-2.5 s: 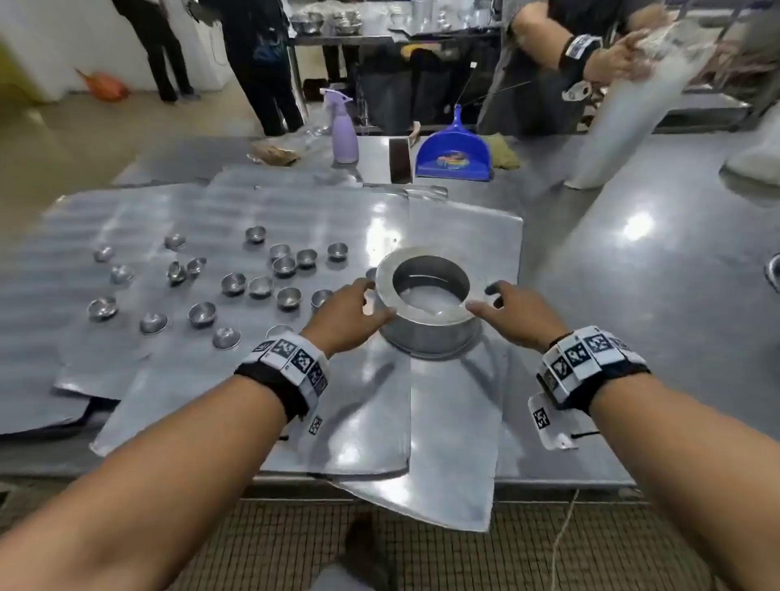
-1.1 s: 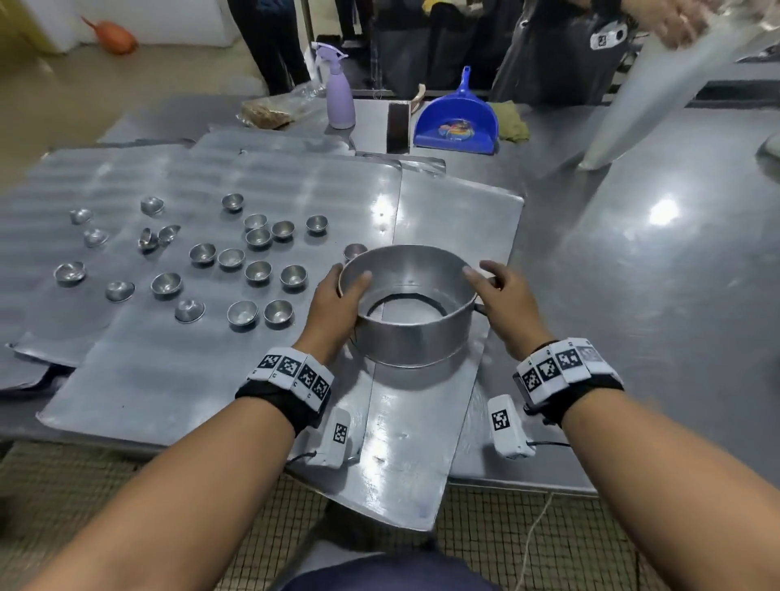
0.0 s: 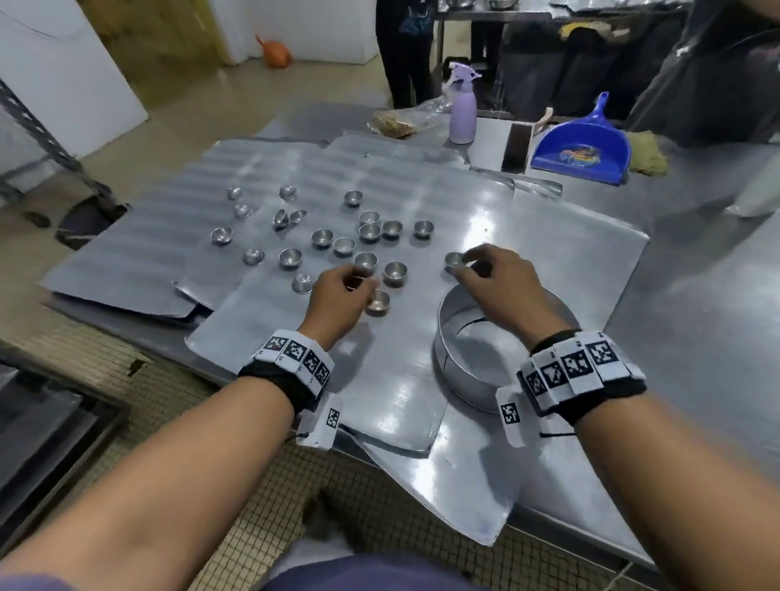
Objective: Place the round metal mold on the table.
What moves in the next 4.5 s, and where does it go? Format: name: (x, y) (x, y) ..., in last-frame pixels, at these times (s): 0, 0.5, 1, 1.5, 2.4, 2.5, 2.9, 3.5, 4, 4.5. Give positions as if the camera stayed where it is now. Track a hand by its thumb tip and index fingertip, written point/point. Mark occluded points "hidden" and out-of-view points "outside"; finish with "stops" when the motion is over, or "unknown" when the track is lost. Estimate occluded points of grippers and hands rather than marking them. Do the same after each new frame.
flat round metal disc: (222, 258) (222, 258) (237, 265) (226, 264) (169, 278) (154, 275) (136, 251) (162, 211) (250, 212) (378, 260)
small metal cup: (221, 235) (221, 235) (221, 235) (197, 232) (208, 239) (207, 240) (211, 241) (219, 243) stops
left hand: (373, 280)/(373, 278) (198, 263)/(193, 260) (190, 252)/(184, 242) (173, 256)/(178, 247) (112, 264)/(117, 253) (99, 262)/(104, 252) (72, 243)/(74, 233) (94, 222)/(92, 215) (187, 212)/(188, 195) (329, 247)/(324, 231)
right hand: (454, 265)/(459, 261) (251, 257)/(271, 254) (237, 247)/(251, 238) (238, 245)/(248, 244) (203, 248)/(213, 234) (203, 252)/(214, 239) (156, 229)/(175, 232) (180, 194)/(190, 199) (251, 195)/(273, 182) (391, 246)/(418, 242)

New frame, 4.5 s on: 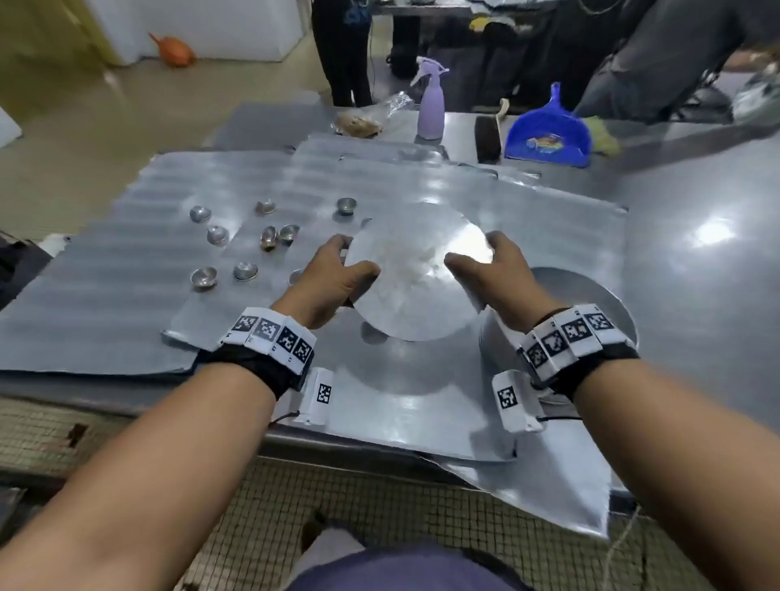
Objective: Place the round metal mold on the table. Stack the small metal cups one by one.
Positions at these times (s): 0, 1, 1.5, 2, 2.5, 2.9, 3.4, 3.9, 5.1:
round metal mold: (573, 323) (573, 323) (523, 338) (523, 340) (526, 336) (522, 335) (613, 309) (675, 351) (679, 356)
flat round metal disc: (418, 271) (542, 303) (534, 324) (538, 320) (540, 336) (537, 341) (624, 314) (687, 361) (681, 359)
left hand: (382, 265)/(368, 248) (529, 282)/(517, 261) (538, 299)/(520, 278) (546, 280)/(538, 268) (525, 310)/(517, 278) (511, 321)/(503, 299) (593, 303)/(610, 266) (660, 336)/(668, 309) (497, 301)/(488, 302)
right hand: (452, 255)/(472, 247) (616, 294)/(621, 296) (618, 308)/(613, 302) (626, 307)/(617, 303) (627, 312)/(618, 310) (625, 312)/(606, 304) (733, 318)/(733, 285) outside (558, 288)/(552, 292)

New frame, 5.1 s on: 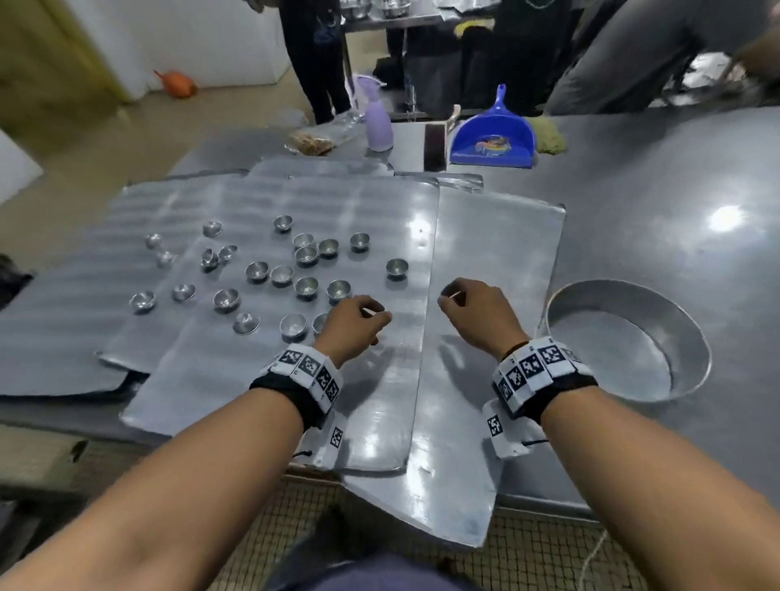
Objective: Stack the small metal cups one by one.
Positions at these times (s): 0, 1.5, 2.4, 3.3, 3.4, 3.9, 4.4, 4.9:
small metal cup: (246, 323) (270, 311) (230, 319) (242, 319) (234, 316) hidden hidden hidden
small metal cup: (292, 327) (292, 327) (292, 327) (272, 323) (269, 323) (258, 321) (264, 323) (263, 309)
small metal cup: (321, 324) (323, 319) (289, 318) (245, 309) (234, 309) (195, 314) (202, 317) (198, 310)
left hand: (388, 311)/(384, 312) (260, 303)/(255, 301) (216, 326)/(227, 315) (232, 311)/(245, 314) (228, 301)/(238, 308) (191, 322)/(199, 316) (194, 326)/(205, 328) (197, 318)/(203, 318)
right hand: (442, 295)/(442, 299) (312, 330)/(325, 306) (278, 328)/(289, 297) (231, 326)/(249, 296) (220, 323)/(238, 295) (233, 330)/(252, 302) (236, 327)/(250, 306) (238, 315)/(241, 302)

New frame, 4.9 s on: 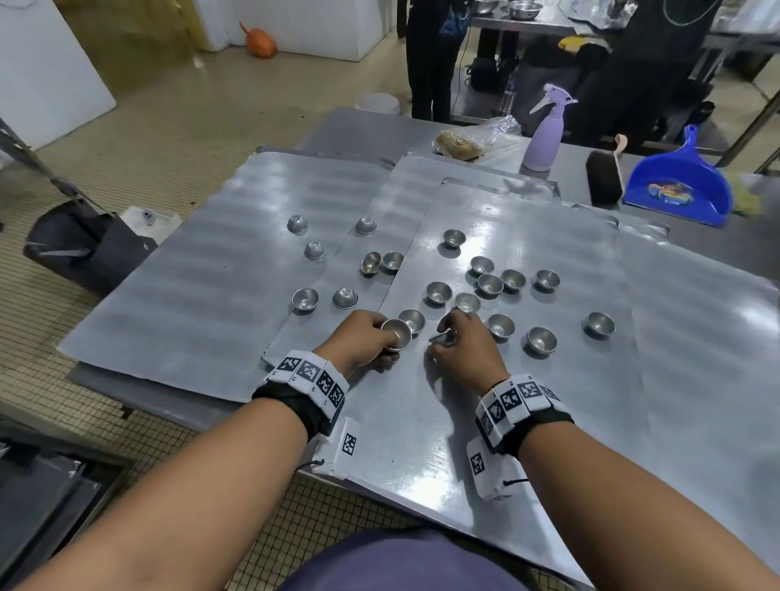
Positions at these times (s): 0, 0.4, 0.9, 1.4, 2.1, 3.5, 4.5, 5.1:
small metal cup: (442, 340) (443, 347) (468, 353) (460, 330) (428, 316) (472, 330) (476, 332) (480, 335)
small metal cup: (395, 334) (401, 332) (418, 333) (421, 324) hidden hidden hidden hidden
small metal cup: (541, 340) (541, 340) (541, 340) (541, 340) hidden (529, 330) (541, 343) (539, 343)
left hand: (393, 344)/(397, 345) (400, 343)/(403, 342) (415, 341)/(421, 339) (419, 328)/(428, 328) (426, 321)/(432, 318) (467, 334)/(473, 336) (476, 334)/(478, 337) (477, 336)/(480, 339)
right hand: (435, 348)/(439, 334) (433, 356)/(438, 323) (450, 364)/(461, 335) (440, 341)/(457, 313) (490, 333)/(500, 321) (518, 341)/(535, 318) (538, 347)/(554, 335) (527, 351)/(545, 336)

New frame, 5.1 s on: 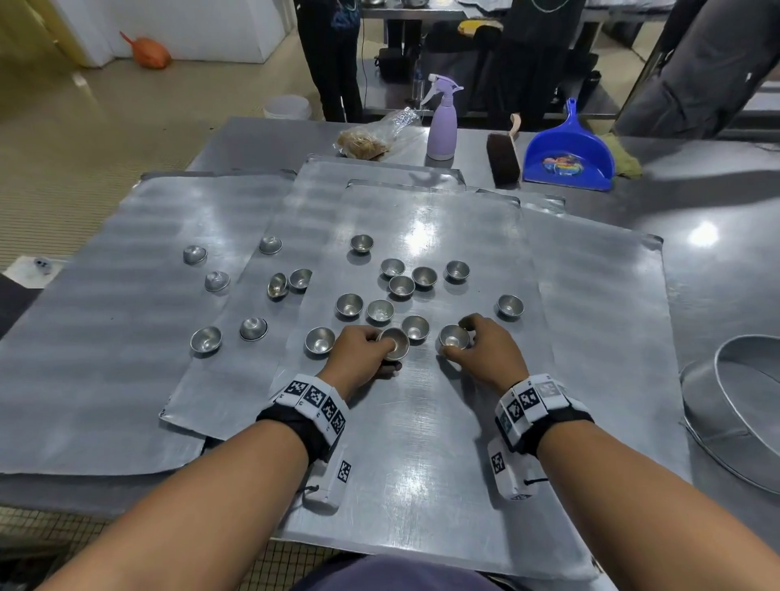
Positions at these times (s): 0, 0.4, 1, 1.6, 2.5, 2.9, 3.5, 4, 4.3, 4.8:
small metal cup: (453, 339) (429, 328) (377, 337) (440, 350) (399, 336) (399, 337) (449, 309) (448, 309) (417, 319) hidden
small metal cup: (509, 307) (509, 307) (509, 307) (509, 307) (509, 307) (509, 307) (511, 305) (507, 314) (481, 325) (388, 325)
left hand: (390, 345)/(394, 347) (388, 342)/(391, 345) (378, 331)/(378, 341) (376, 348)/(381, 343) (375, 334)/(383, 343) (396, 326)/(401, 336) (441, 315)/(442, 316) (443, 314)/(445, 314) (416, 324)/(413, 326) (369, 302)/(378, 318)
right hand: (441, 349)/(458, 329) (421, 343)/(436, 323) (367, 354)/(382, 320) (428, 364)/(442, 336) (383, 347)/(397, 322) (386, 358)/(404, 315) (506, 319)/(517, 309) (497, 321)/(505, 316) (466, 334)/(482, 315) (369, 336)/(390, 308)

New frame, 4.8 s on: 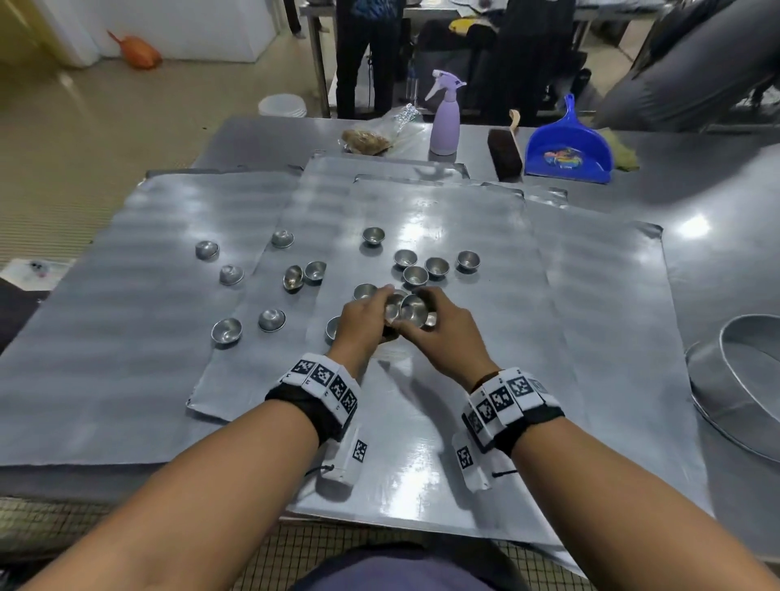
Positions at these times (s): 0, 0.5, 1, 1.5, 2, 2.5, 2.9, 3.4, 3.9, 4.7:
small metal cup: (412, 310) (376, 295) (388, 299) (389, 308) (349, 315) (295, 329) hidden hidden hidden hidden
small metal cup: hidden (431, 316) (433, 315) (433, 327) (396, 312) (330, 317) (291, 321) (291, 326) (297, 331) (357, 326)
small metal cup: (334, 328) (334, 328) (334, 328) (334, 328) (334, 328) (334, 328) (334, 328) (342, 329) (351, 337) (395, 319)
left hand: (391, 288)/(400, 304) (376, 303)/(385, 298) (388, 306)/(388, 304) (385, 319)/(388, 320) (352, 319)/(359, 319) (300, 309)/(306, 317) (292, 323)/(293, 325) (287, 330)/(293, 330) (291, 342)/(295, 346) (359, 310)/(362, 327)
right hand: (394, 321)/(412, 294) (417, 322)/(429, 301) (423, 322)/(435, 307) (421, 335)/(433, 313) (378, 328)/(392, 299) (312, 337)/(325, 301) (297, 344)/(311, 296) (330, 343)/(339, 308) (339, 351)/(350, 329) (379, 336)/(395, 307)

